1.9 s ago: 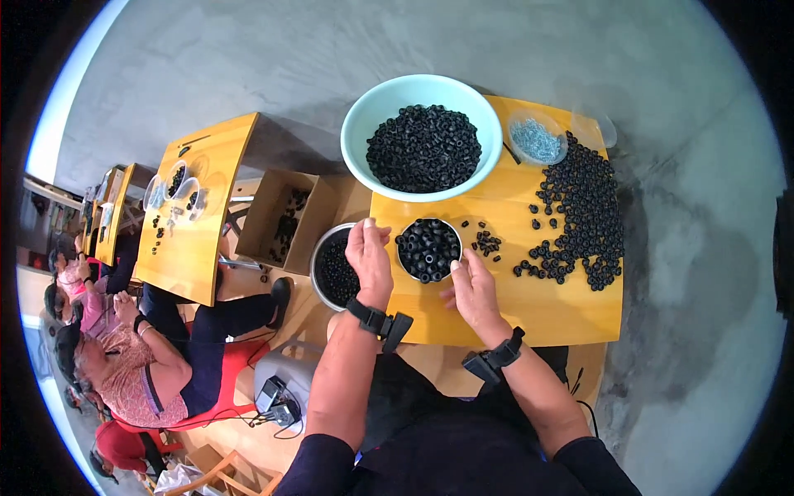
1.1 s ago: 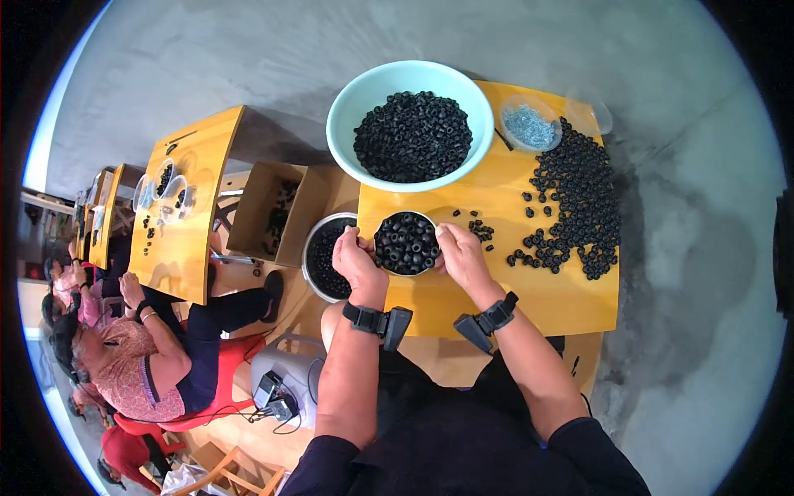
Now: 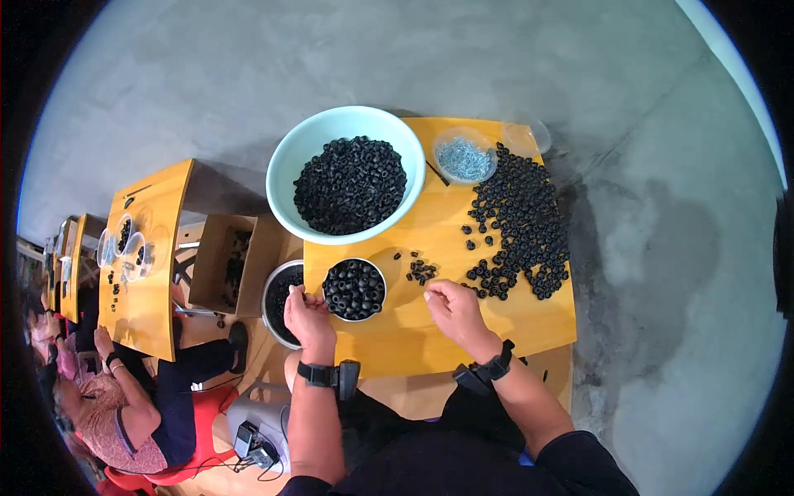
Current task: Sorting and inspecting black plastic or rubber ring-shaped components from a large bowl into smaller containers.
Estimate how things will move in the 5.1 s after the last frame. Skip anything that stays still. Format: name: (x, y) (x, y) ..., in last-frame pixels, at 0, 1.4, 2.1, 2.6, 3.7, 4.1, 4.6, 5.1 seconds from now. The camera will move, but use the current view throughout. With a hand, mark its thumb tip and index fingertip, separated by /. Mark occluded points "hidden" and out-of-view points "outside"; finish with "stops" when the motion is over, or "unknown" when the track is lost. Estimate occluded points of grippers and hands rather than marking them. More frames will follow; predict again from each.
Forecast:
pinch of small metal springs: hidden hidden hidden hidden (471, 152) (472, 158) (461, 188) (446, 234)
left hand: (291, 287)/(303, 287) (341, 329)/(342, 321) (338, 322)/(340, 317) stops
right hand: (429, 295)/(430, 294) (480, 171)/(482, 172) (480, 166)/(478, 159) (463, 177)/(458, 164) (472, 162)/(474, 157) (472, 163)/(474, 162) (462, 190)/(462, 189) (457, 225)/(456, 220)

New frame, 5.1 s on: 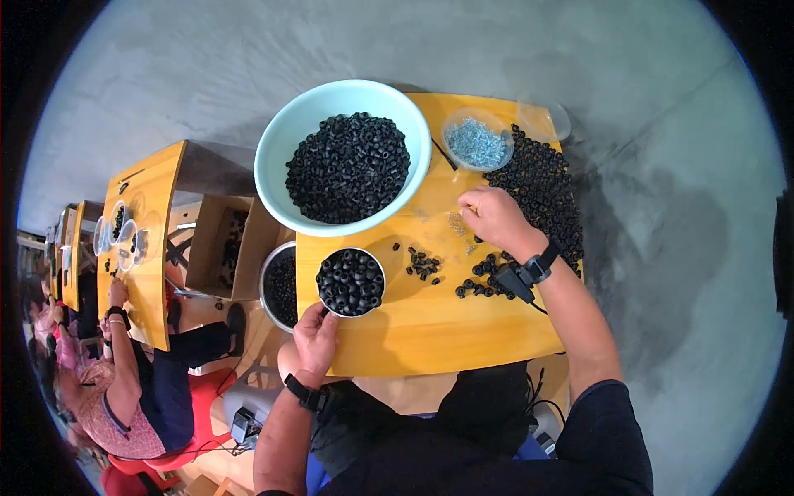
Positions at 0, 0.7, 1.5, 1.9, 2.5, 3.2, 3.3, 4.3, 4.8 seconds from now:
left hand: (335, 312)/(334, 304) (334, 309)/(333, 302) (335, 303)/(335, 298) (335, 304)/(336, 299) (336, 298)/(336, 293) (317, 293)/(321, 286) (308, 289)/(314, 281) (303, 254)/(311, 248) (286, 267)/(291, 260)
right hand: (465, 214)/(464, 209) (427, 263)/(422, 259) (406, 259)/(401, 240) (401, 246)/(402, 224) (421, 249)/(419, 236) (386, 277)/(381, 280) (389, 277)/(384, 280) (367, 285)/(366, 276) (404, 315)/(404, 303)

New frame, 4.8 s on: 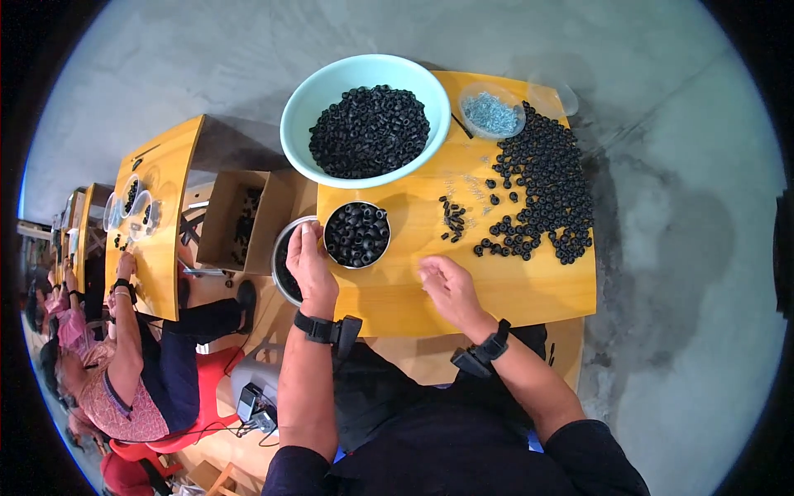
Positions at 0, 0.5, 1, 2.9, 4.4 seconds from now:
left hand: (305, 228)/(310, 222) (338, 293)/(342, 284) (381, 305)/(381, 300) stops
right hand: (422, 274)/(422, 264) (440, 283)/(438, 278) (439, 278)/(437, 277) (494, 199)/(494, 196) (503, 205)/(503, 199)

